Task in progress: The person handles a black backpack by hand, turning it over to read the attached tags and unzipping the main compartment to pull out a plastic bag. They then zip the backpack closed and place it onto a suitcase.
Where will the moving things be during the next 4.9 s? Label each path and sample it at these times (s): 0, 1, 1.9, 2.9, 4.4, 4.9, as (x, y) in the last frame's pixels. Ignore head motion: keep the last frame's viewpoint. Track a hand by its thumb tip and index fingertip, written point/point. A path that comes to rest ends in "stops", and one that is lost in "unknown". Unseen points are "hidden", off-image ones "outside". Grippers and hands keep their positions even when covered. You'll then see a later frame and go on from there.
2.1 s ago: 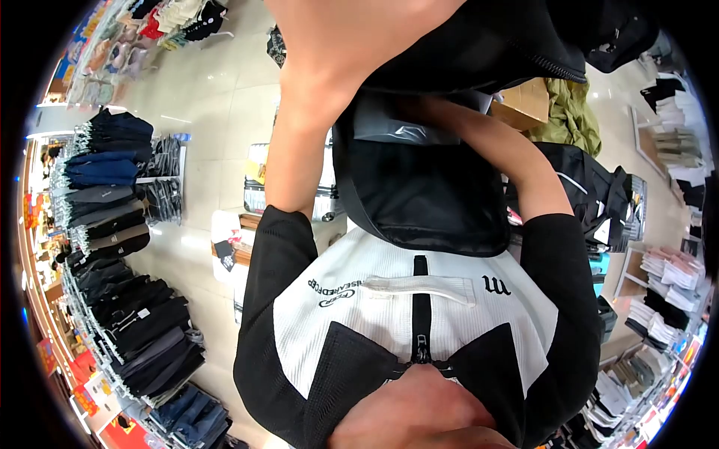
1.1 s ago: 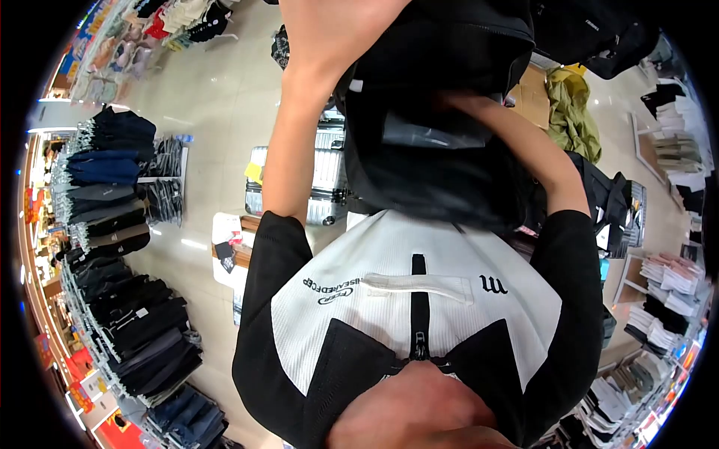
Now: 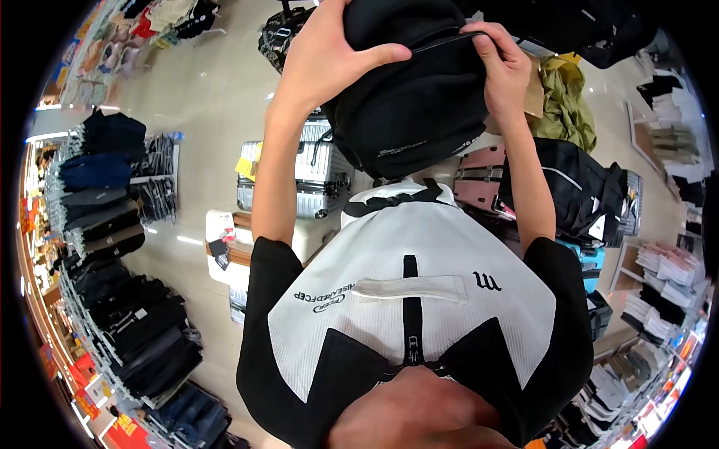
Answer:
black backpack with teal logo: (407, 84) (386, 75) (400, 83) (384, 120) (432, 141) (422, 119)
left hand: (409, 48)/outside outside (398, 32)/outside (324, 44)/outside (419, 62)/(477, 30) (381, 59)/(418, 18)
right hand: (476, 36)/(466, 29) (428, 132)/(428, 119) (434, 48)/(444, 46) (437, 200)/(451, 199) (414, 201)/(425, 196) (490, 122)/(479, 116)

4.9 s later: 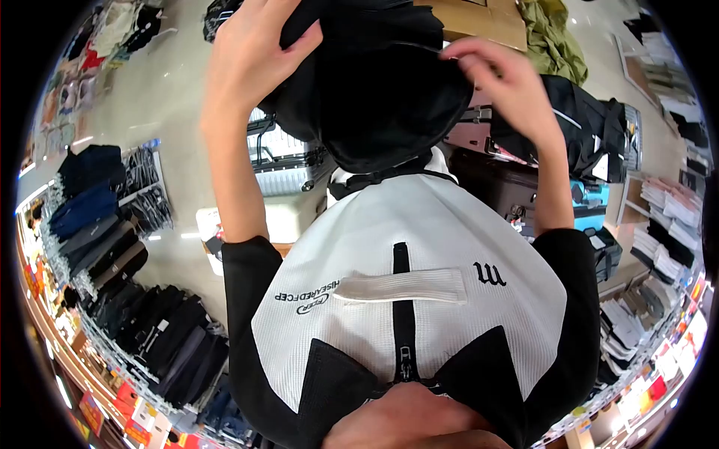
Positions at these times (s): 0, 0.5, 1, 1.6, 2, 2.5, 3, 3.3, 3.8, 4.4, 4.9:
black backpack with teal logo: (376, 79) (356, 66) (352, 70) (379, 62) (403, 36) (353, 55) (362, 45) (358, 34) (351, 39) (331, 48) (361, 51)
left hand: (306, 20)/outside (315, 35)/outside (326, 41)/outside (362, 19)/outside (407, 86)/(407, 60) (387, 75)/(389, 78) (283, 93)/(285, 89) (251, 76)/(269, 61) (272, 75)/(281, 80) (293, 117)/(296, 110) (279, 56)/(286, 46)
right hand: (466, 67)/(451, 61) (438, 55)/(433, 43) (404, 51)/(428, 65) (411, 62)/(422, 82) (408, 59)/(409, 81) (395, 95)/(402, 46) (386, 64)/(392, 16) (414, 68)/(425, 2) (421, 76)/(436, 13) (413, 92)/(416, 20) (432, 56)/outside

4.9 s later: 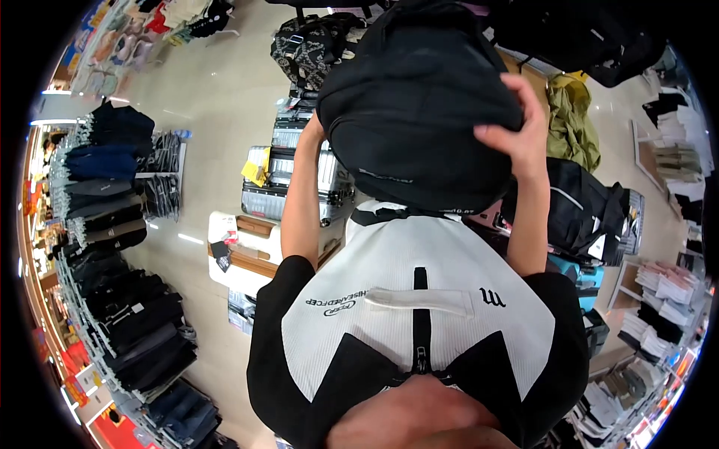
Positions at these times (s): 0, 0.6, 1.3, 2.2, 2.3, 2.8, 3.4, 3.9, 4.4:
black backpack with teal logo: (418, 112) (424, 92) (399, 75) (387, 106) (386, 107) (381, 110) (398, 103) (370, 102) (360, 103)
left hand: (346, 95)/(351, 89) (378, 68)/(373, 58) (336, 19)/(336, 18) (389, 121)/(343, 68) (375, 119)/(331, 70) (348, 118)/(301, 78) (374, 111)/(329, 68) (324, 102)/(281, 79) (326, 109)/(280, 86)
right hand: (476, 130)/(488, 81) (489, 55)/(505, 36) (413, 140)/(415, 129) (390, 145)/(403, 129) (388, 149)/(398, 134) (460, 138)/(463, 132) (433, 156)/(430, 138) (445, 127)/(440, 116) (425, 128)/(434, 130)

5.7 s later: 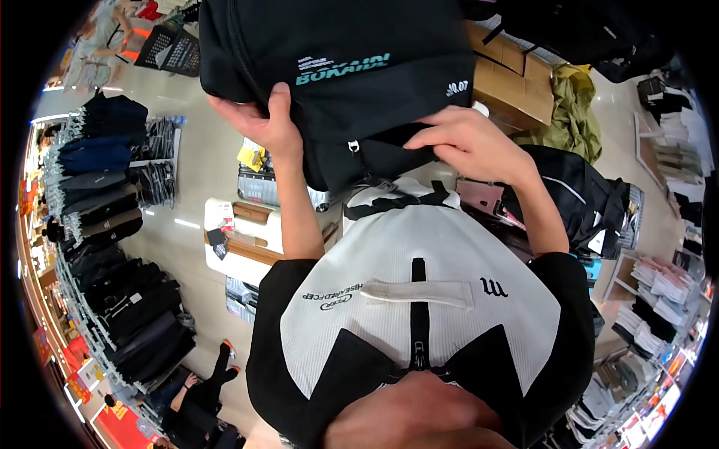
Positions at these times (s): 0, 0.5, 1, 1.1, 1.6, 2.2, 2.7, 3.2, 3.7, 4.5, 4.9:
black backpack with teal logo: (348, 73) (404, 105) (378, 89) (367, 85) (335, 116) (348, 175) (366, 152) (449, 145) (462, 175) (318, 217) (332, 177)
left hand: (281, 82)/(212, 73) (359, 119)/(297, 77) (335, 117)/(278, 86) (326, 116)/(267, 89) (321, 150)/(264, 132) (342, 197)/(280, 200) (372, 198)/(300, 192) (464, 210)/(483, 194) (447, 273)/(465, 257) (271, 231)/(264, 215) (261, 210)/(256, 196)
right hand: (438, 144)/(416, 141) (398, 185)/(383, 163) (429, 164)/(437, 168) (437, 156)/(446, 162) (410, 158)/(406, 158) (403, 194)/(405, 189) (442, 125)/(448, 123) unknown

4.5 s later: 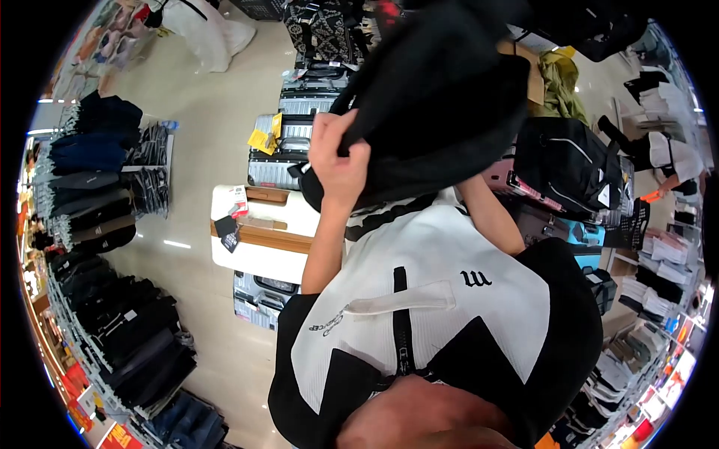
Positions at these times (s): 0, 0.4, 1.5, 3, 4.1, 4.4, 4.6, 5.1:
black backpack with teal logo: (421, 112) (427, 84) (515, 56) (432, 79) (420, 70) (446, 78) (475, 93) (563, 149)
left hand: (357, 139)/(360, 111) (344, 119)/(343, 100) (488, 30)/(480, 23) (410, 91)/(402, 83) (419, 63)/(413, 52) (449, 57)/(443, 46) (489, 61)/(488, 48) (599, 126)/(599, 106)

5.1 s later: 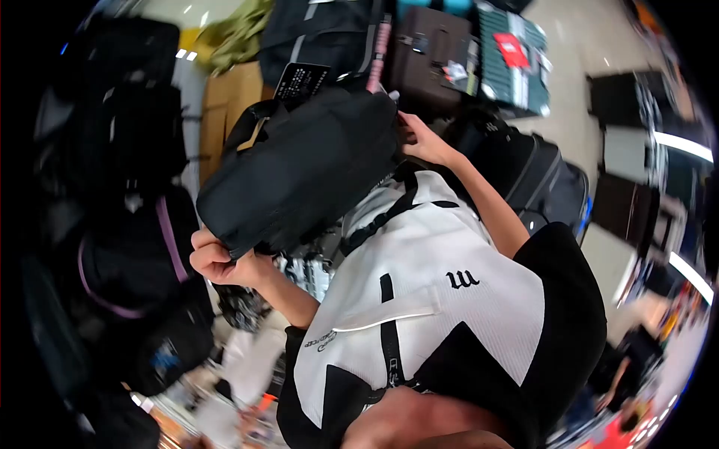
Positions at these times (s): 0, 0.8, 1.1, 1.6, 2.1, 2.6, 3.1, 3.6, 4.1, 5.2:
black backpack with teal logo: (301, 168) (394, 211) (384, 174) (505, 229) (646, 290) (620, 271) (625, 331) (631, 326) (635, 292) (653, 272)
gray wheeled duffel bag with blue handle: (522, 171) (522, 171) (522, 171) (522, 171) (522, 171) (522, 171) (527, 195) (520, 189) (501, 185) (511, 184)
left hand: (242, 217)/(222, 255) (272, 223)/(262, 212) (269, 214)/(225, 205) (442, 260)/(406, 270) unknown
right hand: (403, 147)/(398, 112) (488, 211)/(470, 192) (446, 199)/(440, 172) (513, 249)/(534, 204) (629, 268)/(680, 283) (645, 317)/(650, 322) (624, 368)/(622, 379) (634, 357)/(632, 366) (647, 325)/(647, 323) (652, 279)/(650, 274)

